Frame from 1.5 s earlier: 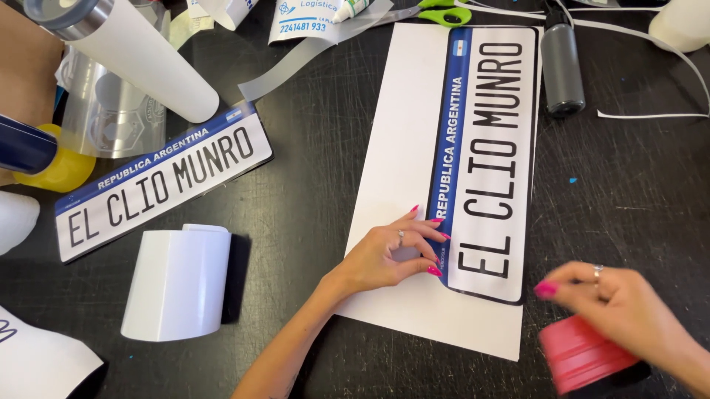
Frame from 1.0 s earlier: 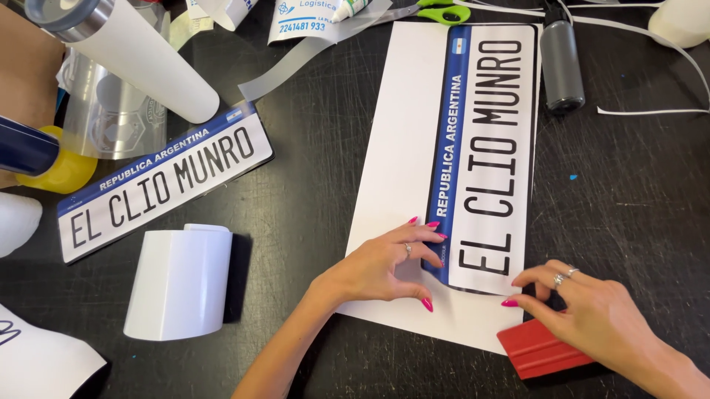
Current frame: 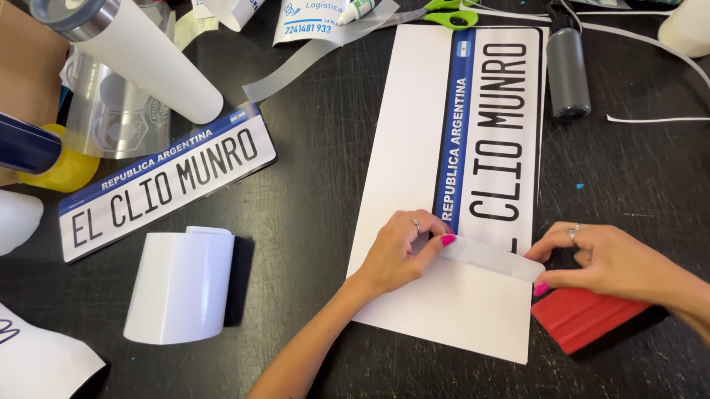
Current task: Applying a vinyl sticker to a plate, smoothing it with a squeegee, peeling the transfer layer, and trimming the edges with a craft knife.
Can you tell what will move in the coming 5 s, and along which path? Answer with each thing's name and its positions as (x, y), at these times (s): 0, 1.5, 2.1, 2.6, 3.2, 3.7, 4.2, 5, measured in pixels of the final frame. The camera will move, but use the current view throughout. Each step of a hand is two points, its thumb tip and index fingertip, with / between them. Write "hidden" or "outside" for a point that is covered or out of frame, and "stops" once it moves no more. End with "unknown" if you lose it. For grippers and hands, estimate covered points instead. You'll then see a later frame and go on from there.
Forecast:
red squeegee with black felt edge: (591, 318) (588, 208) (497, 224) (495, 196) (499, 239) (506, 240) (498, 246) (525, 247)
left hand: (448, 239)/(445, 245) (459, 278)/(467, 267) (438, 278)/(439, 268) (437, 279)/(439, 270) (438, 280)/(441, 265) (436, 282)/(436, 265) (434, 286)/(430, 256) (432, 286)/(430, 248)
right hand: (540, 280)/(527, 269) (592, 210)/(570, 189) (505, 229)/(492, 193) (501, 210)/(485, 175) (515, 237)/(495, 205) (522, 243)/(503, 212) (512, 249)/(494, 215) (536, 251)/(517, 218)

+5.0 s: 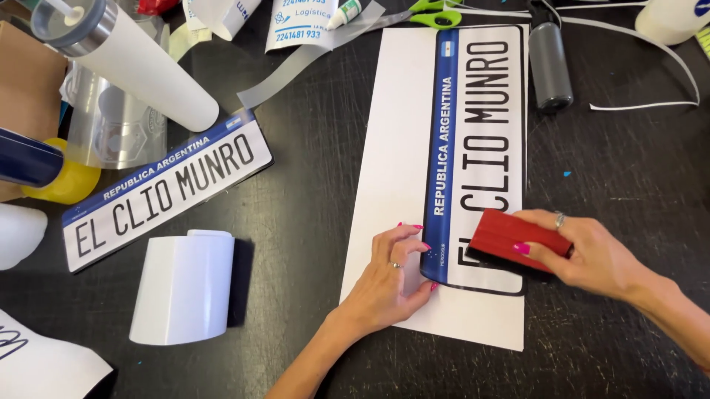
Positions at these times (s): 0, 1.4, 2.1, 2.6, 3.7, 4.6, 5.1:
red squeegee with black felt edge: (518, 245) (486, 240) (455, 272) (497, 201) (543, 158) (639, 234) (639, 234)
left hand: (429, 287)/(425, 250) (426, 320)/(385, 216) (414, 330)/(386, 218) (415, 335)/(385, 217) (416, 325)/(384, 216) (438, 295)/(425, 230) (451, 310)/(437, 246)
right hand: (530, 249)/(510, 217) (495, 245)/(490, 208) (467, 273)/(446, 239) (506, 216)/(490, 188) (545, 170)/(556, 154) (613, 254)/(667, 210) (507, 310)/(536, 255)

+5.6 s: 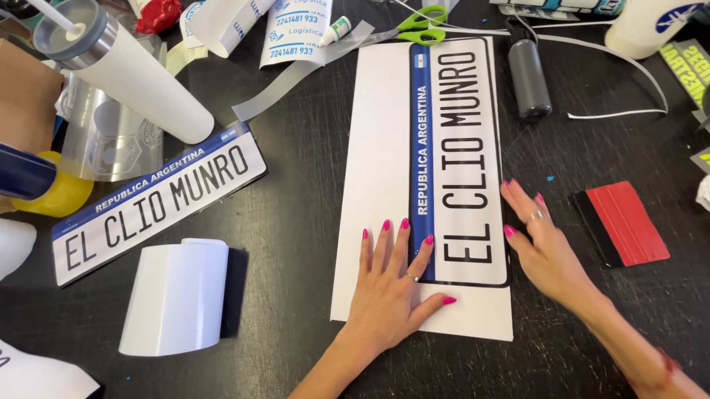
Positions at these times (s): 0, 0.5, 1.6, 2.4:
white rectangular board: (424, 181) (425, 179) (428, 182) (431, 164)
license plate vinyl sticker: (456, 156) (457, 156) (458, 158) (455, 124)
left hand: (449, 297)/(433, 236) (451, 298)/(434, 236) (478, 362)/(471, 269) (421, 314)/(454, 258)
right hand: (510, 231)/(511, 182) (517, 329)/(512, 276) (557, 326)/(544, 292) (520, 319)/(513, 241)

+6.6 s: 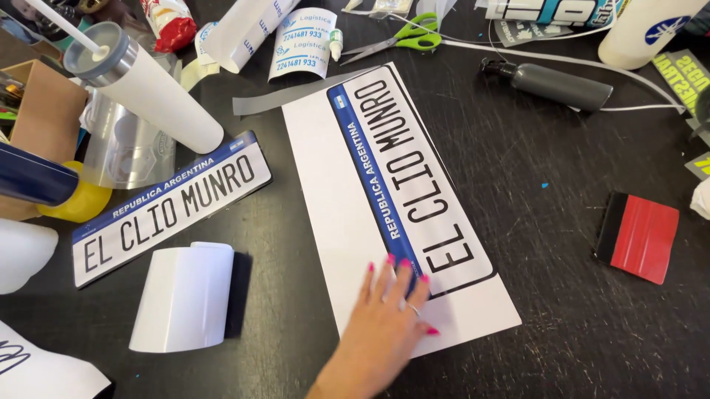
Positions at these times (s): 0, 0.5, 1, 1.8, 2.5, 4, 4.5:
white rectangular board: (388, 205) (400, 207) (414, 216) stops
license plate vinyl sticker: (405, 175) (425, 181) (438, 192) stops
left hand: (430, 321)/(428, 273) (430, 308)/(407, 234) (416, 244)/(405, 201) (392, 202)/(382, 173) stops

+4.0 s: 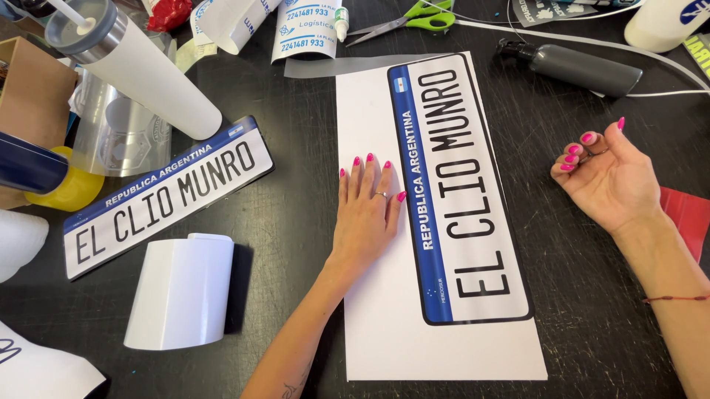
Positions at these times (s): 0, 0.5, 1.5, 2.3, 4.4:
right hand: (613, 118)/(596, 141) (615, 118)/(596, 141) (615, 118)/(597, 142) (616, 119)/(598, 142) (624, 316)/(548, 293)

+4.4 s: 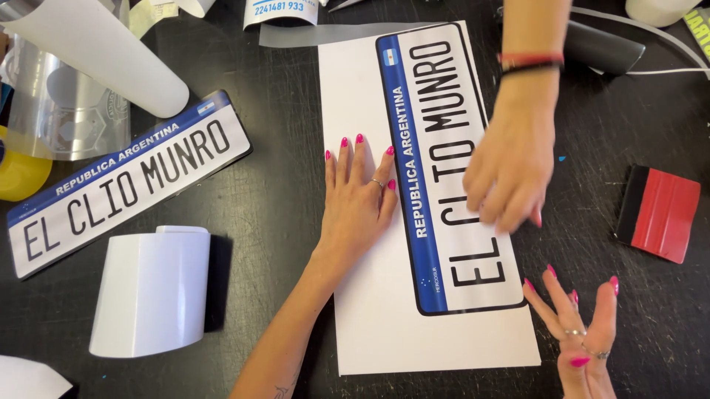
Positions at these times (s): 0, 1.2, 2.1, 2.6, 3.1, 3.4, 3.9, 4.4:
right hand: (615, 302)/(541, 280) (628, 313)/(560, 284) (638, 264)/(658, 223) (631, 265)/(655, 226) (552, 314)/(611, 251) (557, 286)/(600, 216) (585, 187)/(606, 137) (552, 338)/(529, 290)

